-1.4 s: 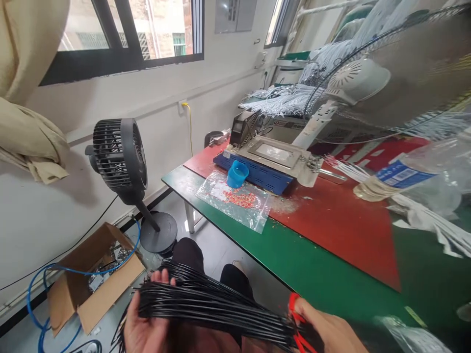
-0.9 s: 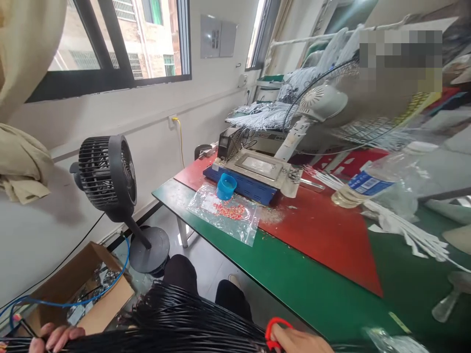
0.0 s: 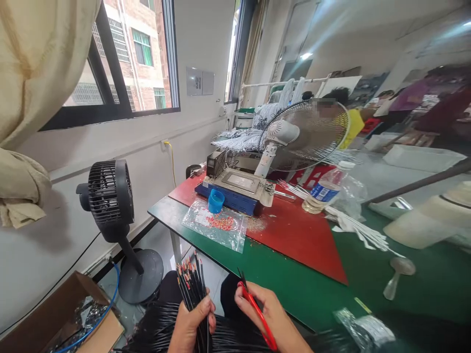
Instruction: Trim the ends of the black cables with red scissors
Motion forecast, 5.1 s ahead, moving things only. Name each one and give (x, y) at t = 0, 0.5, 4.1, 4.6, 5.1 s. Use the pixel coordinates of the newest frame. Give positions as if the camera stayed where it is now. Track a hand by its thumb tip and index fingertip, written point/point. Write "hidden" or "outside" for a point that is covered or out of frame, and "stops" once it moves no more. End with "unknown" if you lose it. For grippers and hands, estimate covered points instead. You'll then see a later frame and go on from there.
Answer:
bundle of black cables: (196, 299) (204, 293) hidden hidden (210, 252)
red scissors: (255, 309) (238, 270) (234, 212) (253, 225) (244, 251)
small blue plastic cup: (216, 201) (216, 201) (227, 205) (234, 207) (234, 207)
left hand: (209, 294)/(206, 291) (221, 297)/(222, 303) unknown
right hand: (235, 295)/(242, 307) (221, 268)/(223, 273) (236, 209)/(235, 211) (239, 219)/(242, 227) (232, 251)/(231, 258)

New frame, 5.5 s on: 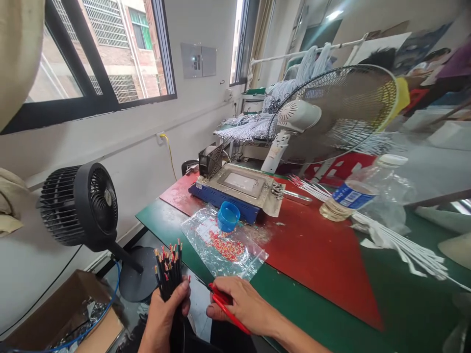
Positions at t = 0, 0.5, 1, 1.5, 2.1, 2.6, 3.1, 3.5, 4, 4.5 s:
bundle of black cables: (170, 278) (177, 280) (180, 281) (184, 294) (185, 296) (182, 299) (184, 301) (183, 300) (187, 302) (187, 301)
left hand: (188, 277)/(188, 286) (194, 281)/(195, 289) (195, 286)/(195, 284) (203, 303)/(200, 299) (205, 309)/(201, 301) (204, 313)/(200, 302) (206, 317)/(200, 303) (206, 315)/(199, 302) (207, 317)/(203, 305) (211, 319)/(203, 301)
right hand: (205, 312)/(226, 305) (205, 305)/(233, 305) (204, 293)/(221, 309) (205, 301)/(213, 317) (204, 314)/(214, 319) (210, 297)/(216, 323) (212, 300)/(211, 320) (212, 302)/(208, 319) (213, 296)/(214, 317) (212, 300)/(212, 316)

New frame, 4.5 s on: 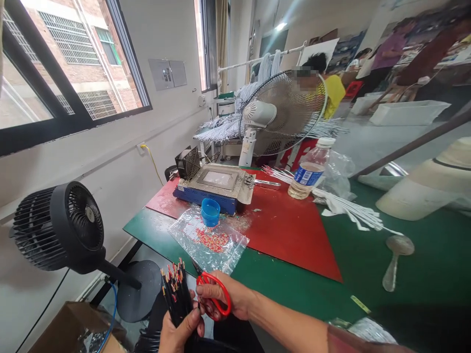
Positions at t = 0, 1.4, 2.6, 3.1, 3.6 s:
red scissors: (212, 291) (210, 289) (208, 289) (197, 324) (192, 332)
left hand: (198, 307)/(194, 295) (191, 299)/(185, 290) (191, 299)/(185, 289) (187, 295)/(183, 290) unknown
right hand: (197, 288)/(201, 305) (195, 298)/(201, 298) (192, 292)/(201, 296) (194, 325)/(191, 323) (192, 340)/(194, 336)

